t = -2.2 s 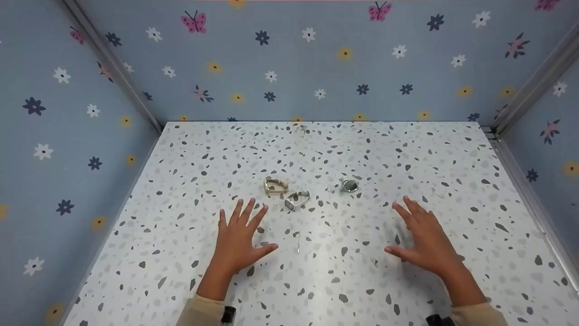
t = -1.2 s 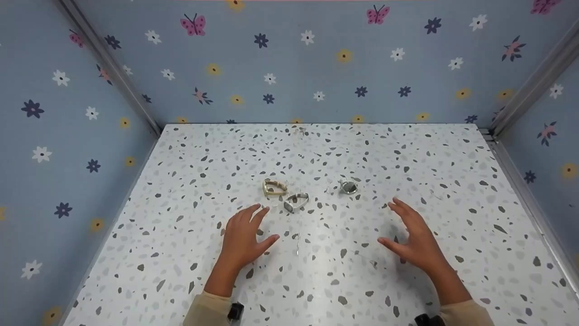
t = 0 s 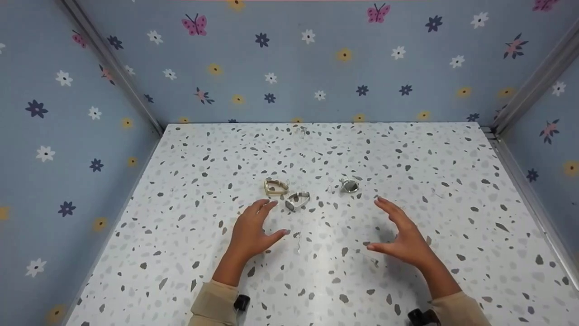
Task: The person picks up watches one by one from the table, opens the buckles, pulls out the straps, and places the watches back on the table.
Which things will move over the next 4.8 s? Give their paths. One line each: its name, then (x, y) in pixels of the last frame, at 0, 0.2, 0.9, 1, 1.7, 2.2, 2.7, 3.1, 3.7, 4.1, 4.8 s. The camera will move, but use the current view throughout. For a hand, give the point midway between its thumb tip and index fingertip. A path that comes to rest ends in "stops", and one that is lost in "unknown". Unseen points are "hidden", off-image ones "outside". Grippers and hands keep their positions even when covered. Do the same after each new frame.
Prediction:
silver watch with white strap: (296, 202) (296, 202) (296, 202) (296, 202) (296, 202) (296, 202) (296, 202) (300, 201) (307, 202) (316, 201) (323, 200)
left hand: (276, 212) (277, 212) (282, 208) (283, 208) (287, 202) (288, 200) (291, 201) (287, 201) (296, 202) (305, 202) (311, 200)
right hand: (365, 220) (364, 220) (358, 219) (357, 218) (350, 216) (347, 213) (345, 210) (340, 210) (340, 208) (339, 207) (339, 197)

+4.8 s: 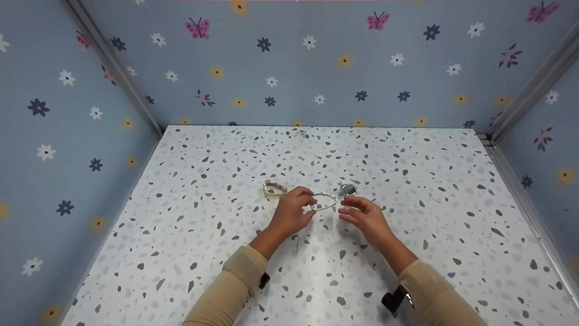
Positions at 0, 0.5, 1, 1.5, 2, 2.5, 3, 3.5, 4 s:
silver watch with white strap: (322, 202) (327, 206) (328, 209) (328, 211) (329, 217) (329, 217) (328, 217) (330, 218) (331, 221)
left hand: (309, 203) (314, 208) (316, 211) (316, 208) (317, 210) (316, 214) (318, 213) (321, 214) (324, 215)
right hand: (337, 199) (334, 200) (335, 201) (336, 204) (332, 209) stops

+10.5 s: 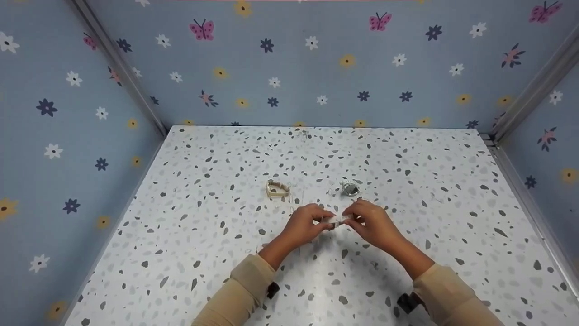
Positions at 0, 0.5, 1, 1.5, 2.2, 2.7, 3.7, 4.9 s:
right hand: (337, 215) (341, 209) (345, 207) (350, 204) (348, 201) (348, 201) (347, 206) (353, 197)

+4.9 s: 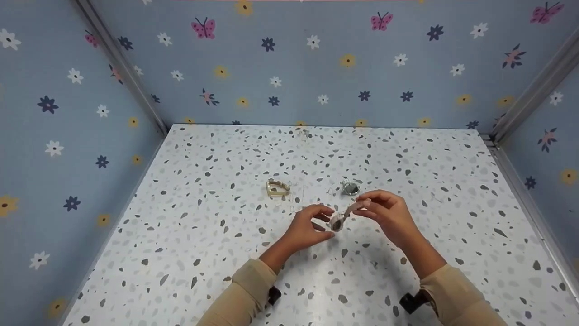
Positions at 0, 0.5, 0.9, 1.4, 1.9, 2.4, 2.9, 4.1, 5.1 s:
left hand: (326, 218) (328, 219) (327, 219) (327, 217) (327, 212) (329, 212) (328, 213) (332, 209) (330, 207)
right hand: (354, 196) (360, 192) (360, 192) (358, 194) (350, 205) (341, 210) (341, 210) (336, 215) (339, 216)

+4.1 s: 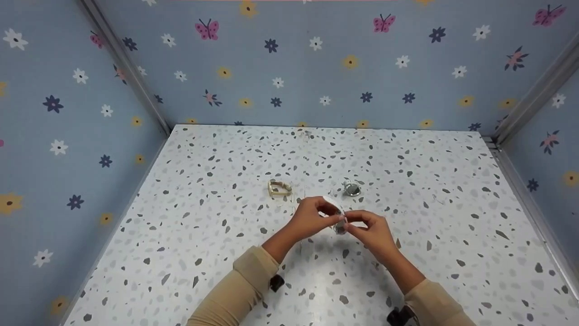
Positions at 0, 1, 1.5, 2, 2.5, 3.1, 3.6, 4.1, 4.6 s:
left hand: (334, 210) (332, 208) (331, 207) (329, 205) (329, 205) (326, 202) (324, 201) (320, 199) (316, 201)
right hand: (337, 215) (340, 217) (342, 218) (342, 219) (341, 219) (342, 219) (343, 220) (346, 218) (354, 214)

